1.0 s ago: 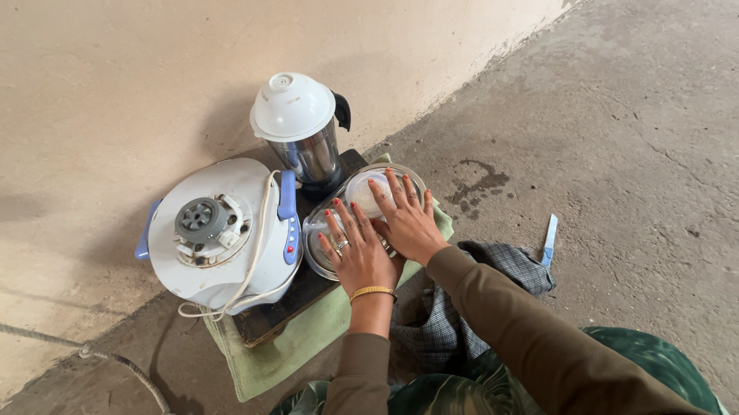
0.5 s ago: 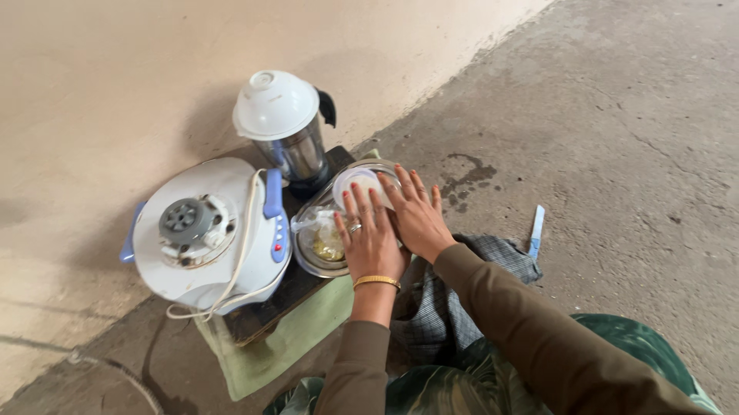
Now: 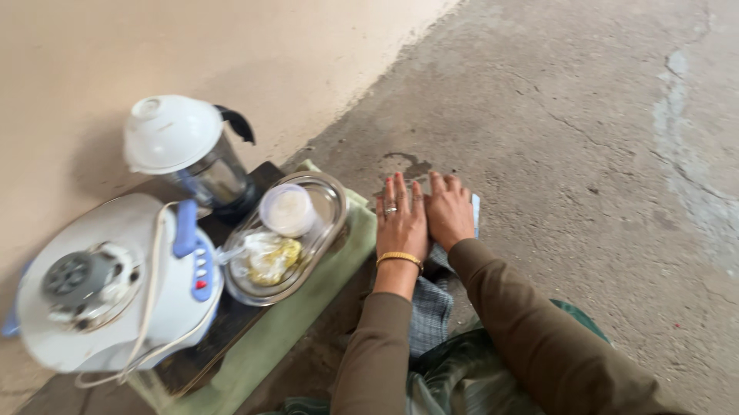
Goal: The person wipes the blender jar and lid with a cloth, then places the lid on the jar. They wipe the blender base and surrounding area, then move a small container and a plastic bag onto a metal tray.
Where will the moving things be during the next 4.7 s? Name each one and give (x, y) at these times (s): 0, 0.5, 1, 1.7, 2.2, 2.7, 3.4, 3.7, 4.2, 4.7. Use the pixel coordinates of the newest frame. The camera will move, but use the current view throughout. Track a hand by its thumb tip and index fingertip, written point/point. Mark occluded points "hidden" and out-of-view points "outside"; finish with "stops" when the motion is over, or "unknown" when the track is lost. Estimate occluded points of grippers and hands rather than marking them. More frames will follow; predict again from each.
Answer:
small knife with blue handle: (476, 219) (483, 217) (477, 219) (347, 213) (300, 246) (297, 257) hidden hidden hidden (293, 267)
left hand: (420, 209)/(413, 176) (479, 245)/(463, 201) (481, 247)/(462, 205) (348, 239)/(289, 208) (309, 275)/(244, 252) (302, 277)/(241, 263) (300, 278)/(234, 273) (297, 279)/(226, 279) (299, 281)/(226, 282) (302, 285)/(229, 282)
right hand: (425, 197)/(433, 172) (487, 218)/(494, 219) (486, 224)/(492, 222) (360, 215)/(349, 206) (312, 248)/(295, 242) (303, 258)/(293, 235) (280, 278)/(265, 236) (278, 280)/(260, 241) (278, 282)/(259, 246) (286, 275)/(273, 228)

